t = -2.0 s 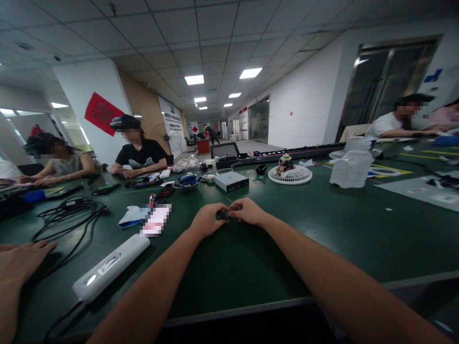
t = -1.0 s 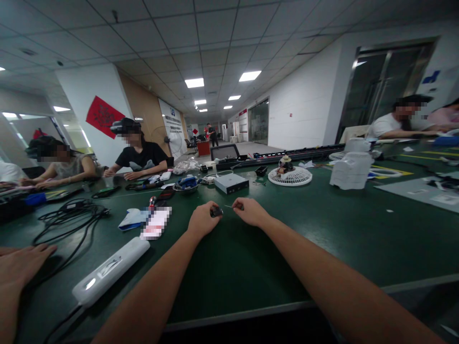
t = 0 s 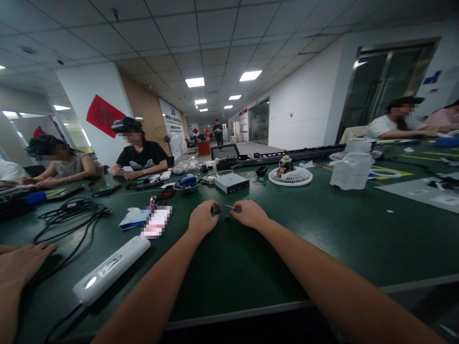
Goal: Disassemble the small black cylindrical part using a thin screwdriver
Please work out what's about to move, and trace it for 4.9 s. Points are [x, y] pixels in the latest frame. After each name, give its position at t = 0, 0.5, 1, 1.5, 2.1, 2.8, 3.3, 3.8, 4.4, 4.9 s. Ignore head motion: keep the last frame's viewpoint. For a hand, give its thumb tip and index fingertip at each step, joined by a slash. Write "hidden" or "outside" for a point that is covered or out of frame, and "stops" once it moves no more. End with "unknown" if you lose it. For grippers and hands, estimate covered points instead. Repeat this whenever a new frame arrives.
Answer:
small black cylindrical part: [216, 209] [220, 212] [223, 214] [223, 216] [219, 213] [220, 215] [214, 211] [222, 214] stops
left hand: [217, 214]/[218, 207] [222, 218]/[222, 211] [225, 220]/[227, 213] [227, 223]/[229, 214] [223, 219]/[222, 212] [221, 219]/[226, 212] [217, 216]/[217, 208] [226, 220]/[228, 212] stops
right hand: [231, 213]/[233, 213] [231, 216]/[230, 212] [230, 214]/[231, 213] [228, 216]/[231, 215] [235, 209]/[234, 207] [236, 214]/[232, 214] [228, 222]/[232, 220] [230, 213]/[227, 211] stops

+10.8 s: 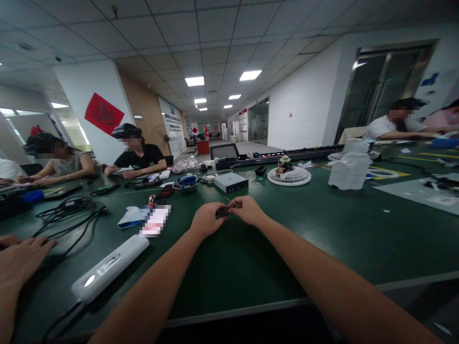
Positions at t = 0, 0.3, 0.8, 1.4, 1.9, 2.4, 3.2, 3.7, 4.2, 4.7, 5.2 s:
small black cylindrical part: [222, 211] [221, 211] [220, 210] [220, 213] [217, 210] [213, 209] [221, 213] [220, 209] [218, 212] [214, 209] [222, 211]
left hand: [225, 218]/[226, 210] [226, 218]/[227, 209] [225, 216]/[227, 207] [223, 218]/[224, 210] [220, 214]/[222, 207] [215, 214]/[215, 208] [226, 220]/[227, 213] [223, 215]/[224, 208] [221, 216]/[223, 210] [215, 213]/[218, 207] [225, 215]/[225, 209]
right hand: [230, 211]/[228, 209] [229, 210]/[228, 209] [228, 206]/[229, 205] [234, 213]/[230, 213] [234, 211]/[233, 212] [226, 217]/[226, 214] [228, 215]/[231, 214] [230, 207]/[231, 204] [234, 212]/[229, 213] [232, 213]/[236, 213] [231, 206]/[227, 207]

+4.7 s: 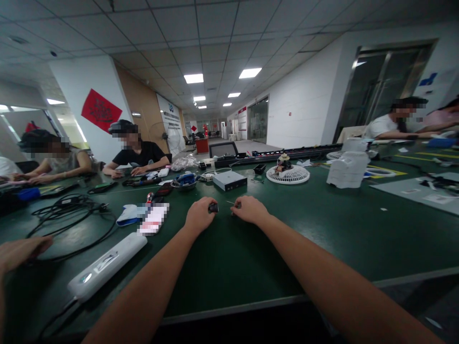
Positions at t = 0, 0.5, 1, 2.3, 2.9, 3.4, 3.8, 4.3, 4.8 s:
small black cylindrical part: [213, 207] [221, 209] [222, 211] [217, 212] [217, 211] [218, 211] [218, 211] [216, 210] [219, 208]
left hand: [214, 212]/[217, 205] [223, 213]/[223, 207] [228, 216]/[227, 207] [219, 216]/[220, 208] [218, 215]/[221, 208] [218, 216]/[222, 209] [218, 215]/[221, 207] [219, 215]/[219, 206] [223, 215]/[223, 205]
right hand: [231, 211]/[235, 211] [230, 204]/[226, 205] [228, 208]/[228, 206] [232, 208]/[230, 210] [233, 211]/[231, 212] [235, 211]/[231, 212] [234, 211]/[235, 212] [230, 210]/[230, 211] [228, 206]/[227, 204]

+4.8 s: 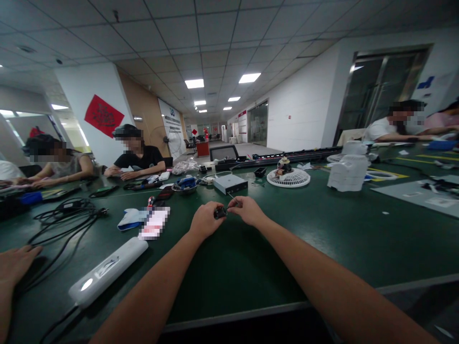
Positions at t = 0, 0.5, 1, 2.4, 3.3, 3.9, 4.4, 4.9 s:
thin screwdriver: [234, 202] [233, 205] [232, 208] [229, 214] [231, 210] [229, 210] [231, 212] [232, 214]
left hand: [224, 219]/[224, 209] [225, 221]/[227, 212] [225, 221]/[228, 212] [218, 218]/[218, 210] [226, 225]/[230, 217] [219, 218]/[219, 208] [221, 219]/[224, 211] [219, 217]/[223, 210]
right hand: [229, 210]/[228, 207] [228, 214]/[231, 215] [227, 215]/[231, 218] [227, 225]/[230, 221] [227, 219]/[231, 220] [233, 211]/[232, 211] [233, 213]/[230, 214] [228, 224]/[233, 220]

